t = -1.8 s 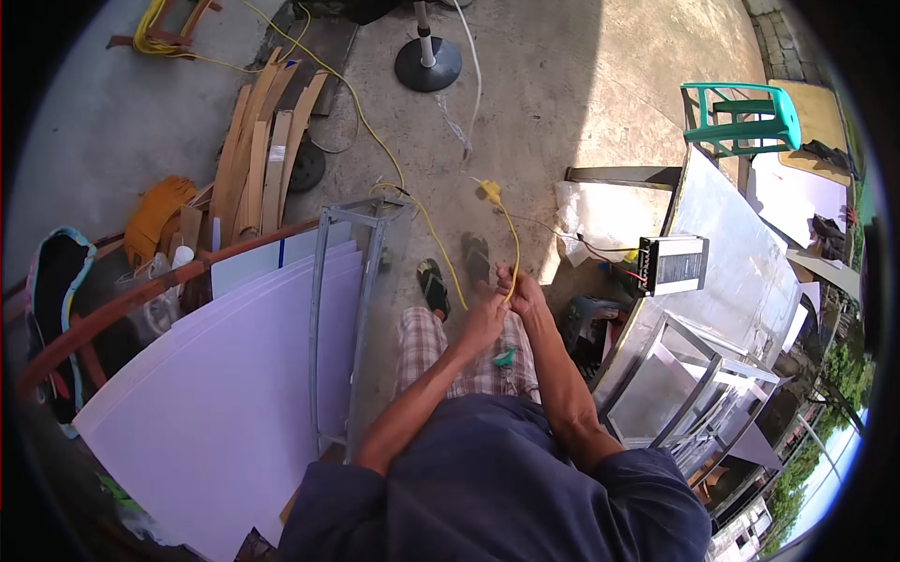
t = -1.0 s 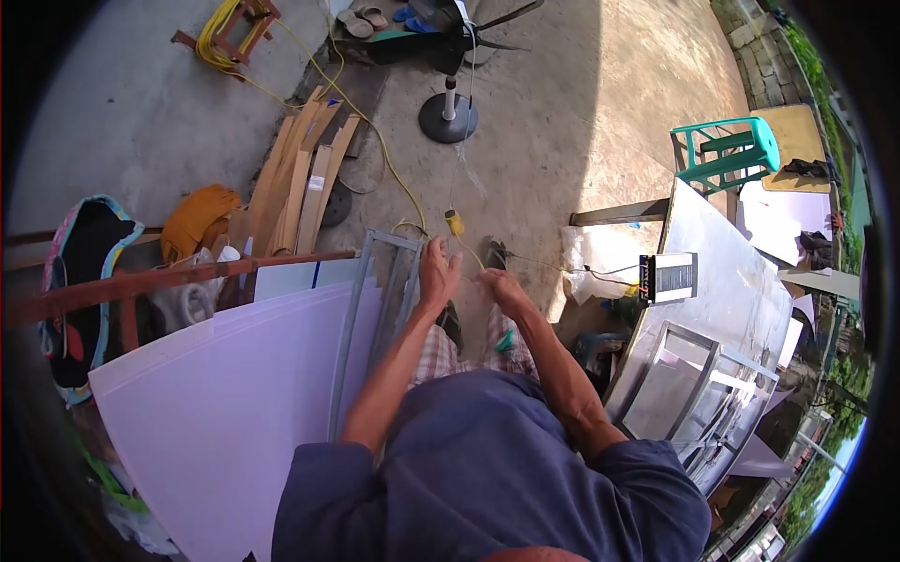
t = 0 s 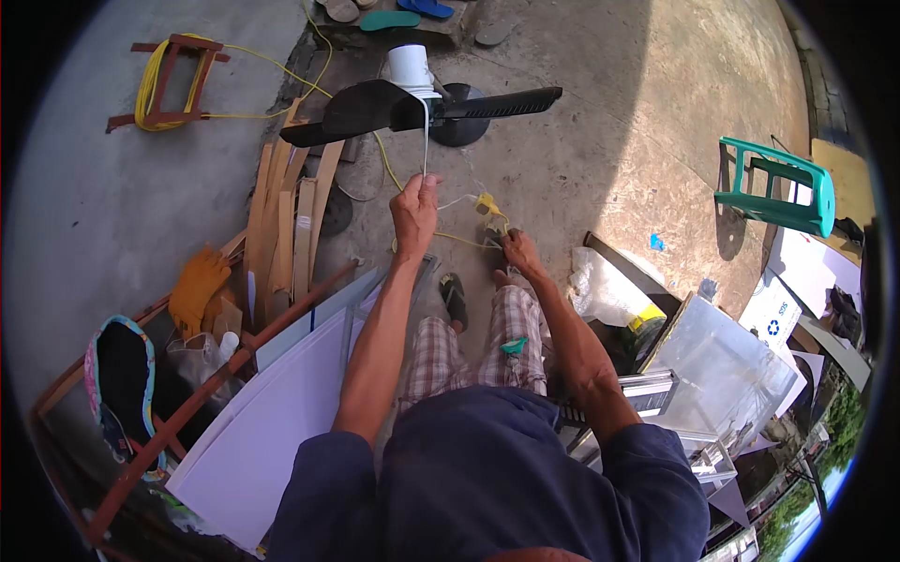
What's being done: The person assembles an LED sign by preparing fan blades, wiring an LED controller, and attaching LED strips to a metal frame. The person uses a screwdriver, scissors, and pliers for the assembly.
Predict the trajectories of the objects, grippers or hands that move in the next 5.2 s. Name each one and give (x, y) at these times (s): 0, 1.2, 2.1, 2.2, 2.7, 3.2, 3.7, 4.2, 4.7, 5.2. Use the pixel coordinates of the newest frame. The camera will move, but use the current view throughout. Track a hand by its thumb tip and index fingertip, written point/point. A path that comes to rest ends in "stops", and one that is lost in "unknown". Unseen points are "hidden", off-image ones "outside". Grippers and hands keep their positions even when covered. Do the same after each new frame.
yellow extension cord with socket block: (487, 205) (474, 178) stops
pedestal fan with black blades: (415, 98) (413, 86) (422, 124) (421, 122) (417, 105) (420, 115) (411, 108) (421, 102) (422, 80) (423, 84)
white fan power cord: (426, 155) (449, 120) (383, 69) (382, 69) (305, 64) (351, 126) (412, 93) (409, 81) stops
left hand: (431, 177)/(439, 183) (429, 146)/(435, 160) (376, 96)/(378, 111) (378, 97)/(380, 109) (267, 69)/(275, 85) (340, 139)/(349, 140) (465, 154)/(459, 145) (428, 144)/(423, 116) (407, 108)/(412, 101) (404, 110)/(410, 106)
right hand: (502, 234)/(506, 240) (458, 133)/(464, 122) (471, 113)/(463, 110) (476, 113)/(468, 109) (483, 99)/(468, 95) (481, 116)/(468, 112) (478, 122)/(467, 116) (466, 115)/(457, 106) (463, 112)/(457, 102) (483, 121)/(476, 115)

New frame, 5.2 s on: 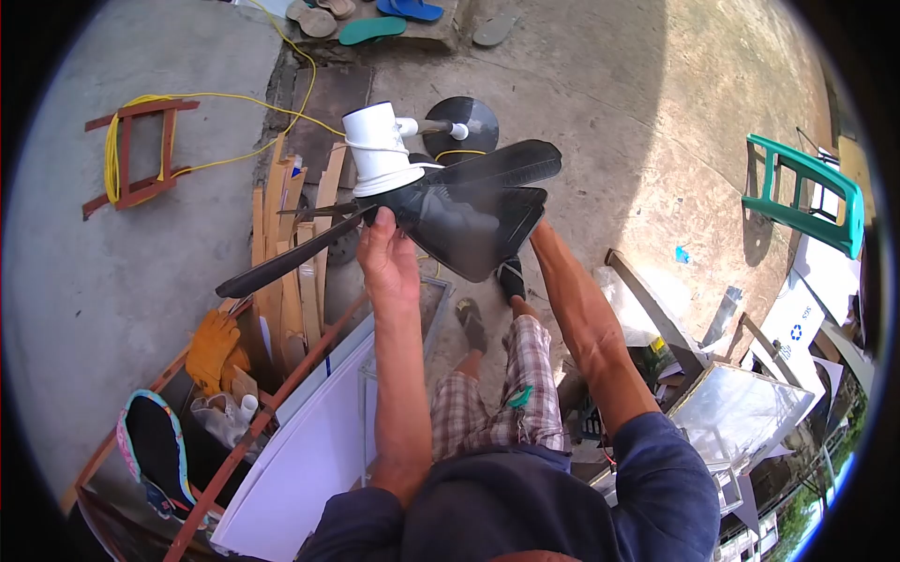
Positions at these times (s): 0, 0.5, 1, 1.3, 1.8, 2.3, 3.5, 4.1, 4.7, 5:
white fan power cord: (380, 149) (441, 169) (555, 190) (174, 485) (227, 271) (320, 285) (374, 236) (348, 286) (326, 181) (427, 126)
left hand: (376, 213)/(387, 190) (376, 210)/(385, 187) (387, 207)/(390, 191) (388, 215)/(384, 188) (388, 221)/(382, 194) (395, 215)/(388, 194) (375, 209)/(383, 203) (322, 263)/(336, 260) (302, 195)/(303, 181) (332, 218)/(337, 206)
right hand: (485, 179)/(476, 169) (584, 158)/(579, 169) (676, 183)/(653, 197) (292, 444)/(251, 330) (272, 314)/(270, 296) (375, 294)/(391, 268) (377, 227)/(397, 196) (385, 215)/(405, 190) (396, 225)/(427, 192) (395, 226)/(419, 199)

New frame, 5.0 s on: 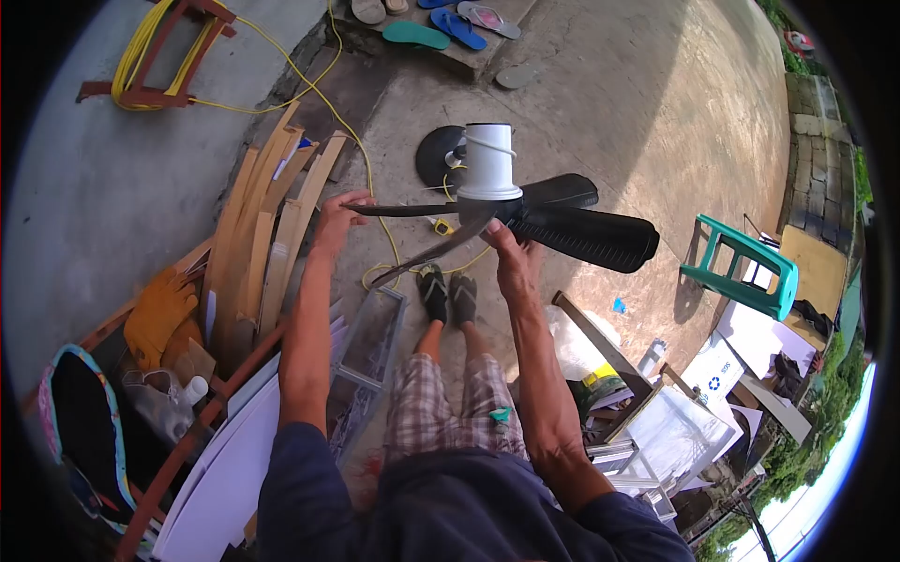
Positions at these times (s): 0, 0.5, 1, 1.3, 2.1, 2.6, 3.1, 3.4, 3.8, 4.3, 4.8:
pedestal fan with black blades: (489, 195) (493, 196) (488, 194) (490, 191) (472, 186) (468, 192) (471, 197) stops
white fan power cord: (485, 145) (484, 147) (484, 147) (484, 147) (484, 147) (484, 163) (467, 184) (476, 172) (471, 184) (476, 188) (497, 79)
left hand: (360, 199)/(365, 188) (394, 288)/(395, 281) (490, 227)/(491, 217) (493, 218)/(488, 210) (475, 209)/(471, 197) (467, 220)/(457, 201) (467, 228)/(457, 209) (472, 230)/(462, 209) stops
right hand: (495, 219)/(502, 203) (499, 222)/(507, 204) (496, 225)/(492, 216) (507, 222)/(498, 213) (514, 244)/(508, 218) (527, 184)/(517, 158) (521, 198)/(501, 179) (515, 184)/(507, 161) (507, 187)/(485, 184) (506, 187)/(493, 186) (535, 114)/(531, 127)

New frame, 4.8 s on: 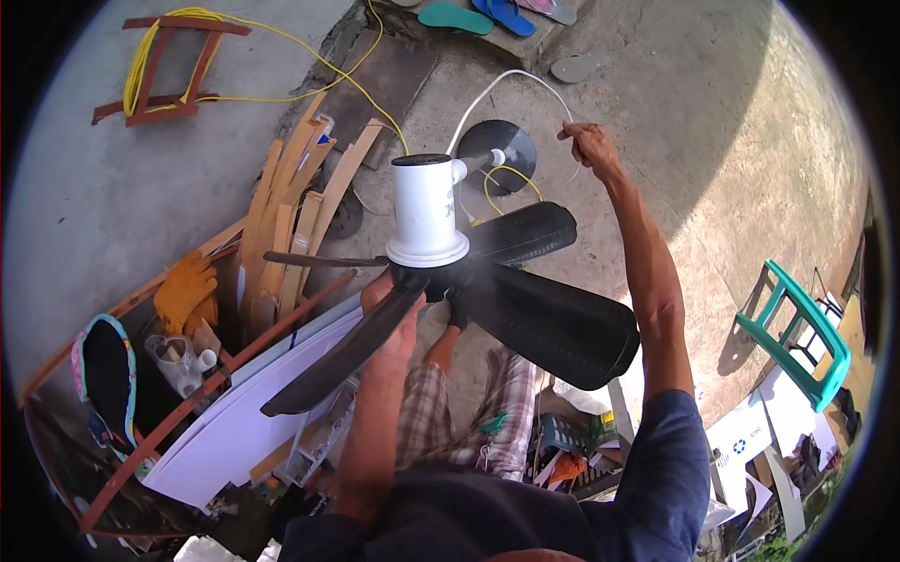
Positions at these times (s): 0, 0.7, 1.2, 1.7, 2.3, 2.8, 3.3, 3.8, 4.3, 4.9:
pedestal fan with black blades: (427, 251) (419, 240) (437, 233) stops
white fan power cord: (527, 74) (436, 148) (483, 198) stops
gray power supply cable with plug: hidden hidden hidden hidden hidden hidden (531, 399) (531, 399) (527, 375) (540, 357)
left hand: (410, 293)/(412, 261) (422, 286)/(414, 260) (448, 371)/(442, 350) (404, 411)/(400, 392) (434, 443)/(436, 426) (424, 435)/(422, 428) (416, 428)/(417, 424) (452, 347)/(453, 346) (474, 274)/(470, 269) (475, 233)/(473, 227)
right hand: (564, 123)/(560, 139) (535, 262)/(540, 269) (465, 246)/(479, 235) (470, 347)/(473, 345) (459, 431)/(462, 428) (473, 488)/(474, 480) (468, 484)/(464, 476) (480, 423)/(477, 421) (505, 364)/(508, 363) (521, 349)/(522, 348)

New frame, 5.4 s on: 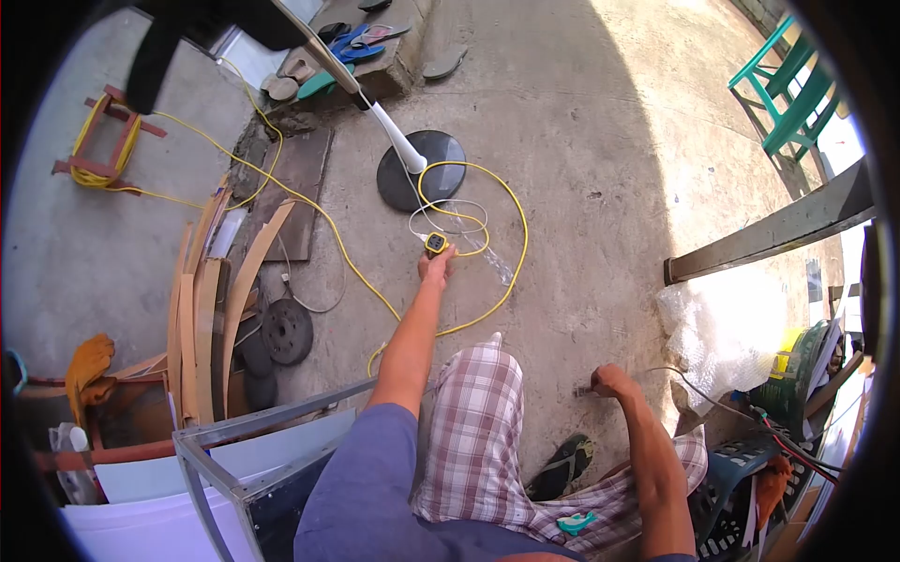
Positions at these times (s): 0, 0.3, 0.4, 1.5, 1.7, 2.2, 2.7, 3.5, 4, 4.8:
yellow extension cord with socket block: (436, 244) (438, 240) (442, 238) (519, 262) (523, 265) (533, 274) (541, 278) stops
gray power supply cable with plug: (640, 371) (632, 369) (627, 366) (563, 272) (566, 273) (566, 276) (567, 275) (566, 283) stops
left hand: (454, 246)/(443, 245) (456, 244)/(442, 241) (458, 242)/(442, 238) (520, 270)/(500, 267) (525, 280)/(506, 269) (531, 291)/(526, 261) (536, 295)/(537, 262) (536, 298)/(537, 266) stops
right hand: (596, 386)/(595, 384) (577, 369)/(585, 365) (574, 363)/(583, 359) (567, 274)/(570, 275) (573, 276)/(575, 276) (576, 276)/(576, 276) (577, 277)/(578, 277) (576, 285)/(575, 282) stops

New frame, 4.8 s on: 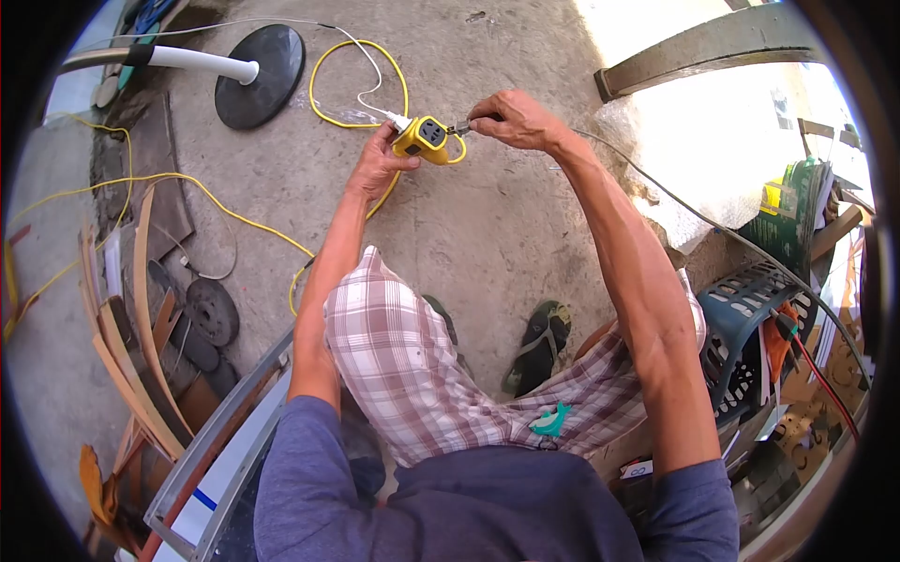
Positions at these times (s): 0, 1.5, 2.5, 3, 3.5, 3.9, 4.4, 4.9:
gray power supply cable with plug: (461, 128) (463, 143) (469, 136) (501, 173) (501, 173) (501, 173) (501, 173) hidden
left hand: (421, 166)/(414, 123) (420, 153)/(420, 130) (428, 147)/(419, 137) (393, 134)/(393, 133) (528, 305)/(517, 273) (541, 539)/(522, 533) unknown
right hand: (476, 124)/(474, 118) (463, 143)/(473, 145) (472, 134)/(481, 120) (427, 79)/(427, 64) (430, 224)/(436, 225) outside/(430, 557) unknown

